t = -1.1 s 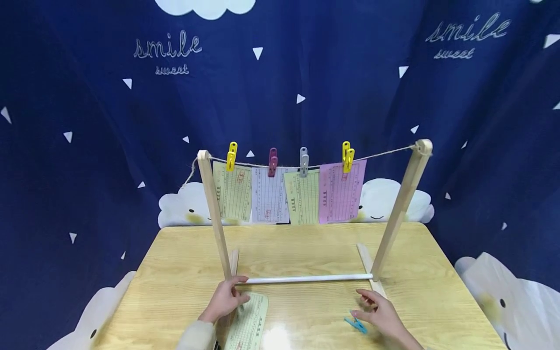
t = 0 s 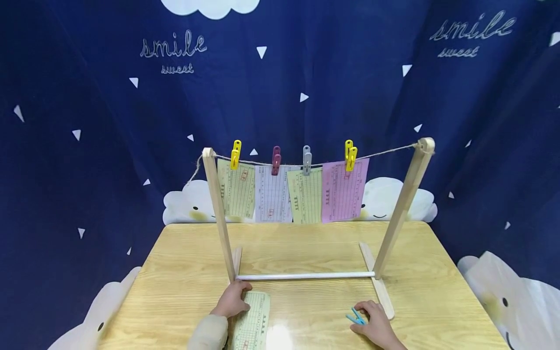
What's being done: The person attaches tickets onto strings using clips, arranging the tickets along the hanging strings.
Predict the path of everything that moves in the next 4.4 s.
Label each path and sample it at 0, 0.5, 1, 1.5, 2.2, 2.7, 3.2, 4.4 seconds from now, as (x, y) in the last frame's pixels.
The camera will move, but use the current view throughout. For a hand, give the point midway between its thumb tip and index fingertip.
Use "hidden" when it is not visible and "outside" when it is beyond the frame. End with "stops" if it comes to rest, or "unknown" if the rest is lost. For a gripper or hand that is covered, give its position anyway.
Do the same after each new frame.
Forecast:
pale green paper ticket: (250, 324) (254, 327) (259, 327) (278, 307) (305, 275) (322, 254) (336, 239) (362, 211)
blue plastic clip: (357, 318) (358, 317) (359, 315) (361, 300) (373, 268) (383, 239) (391, 207) (410, 150)
left hand: (253, 299) (252, 301) (258, 295) (275, 282) (302, 254) (315, 235) (328, 215) (351, 180)
right hand: (353, 318) (355, 316) (357, 313) (360, 293) (372, 258) (383, 233) (394, 204) (415, 149)

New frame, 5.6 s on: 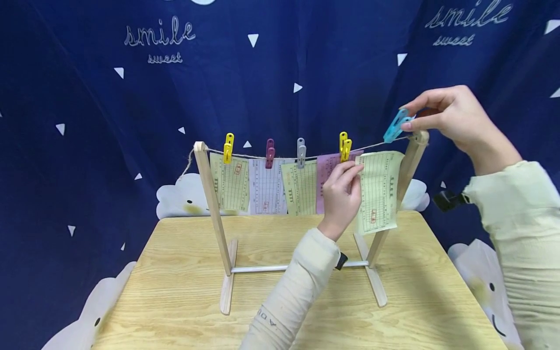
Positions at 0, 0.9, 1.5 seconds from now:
blue plastic clip: (397, 125) (387, 139) (385, 139)
right hand: (404, 119) (392, 133) (395, 124)

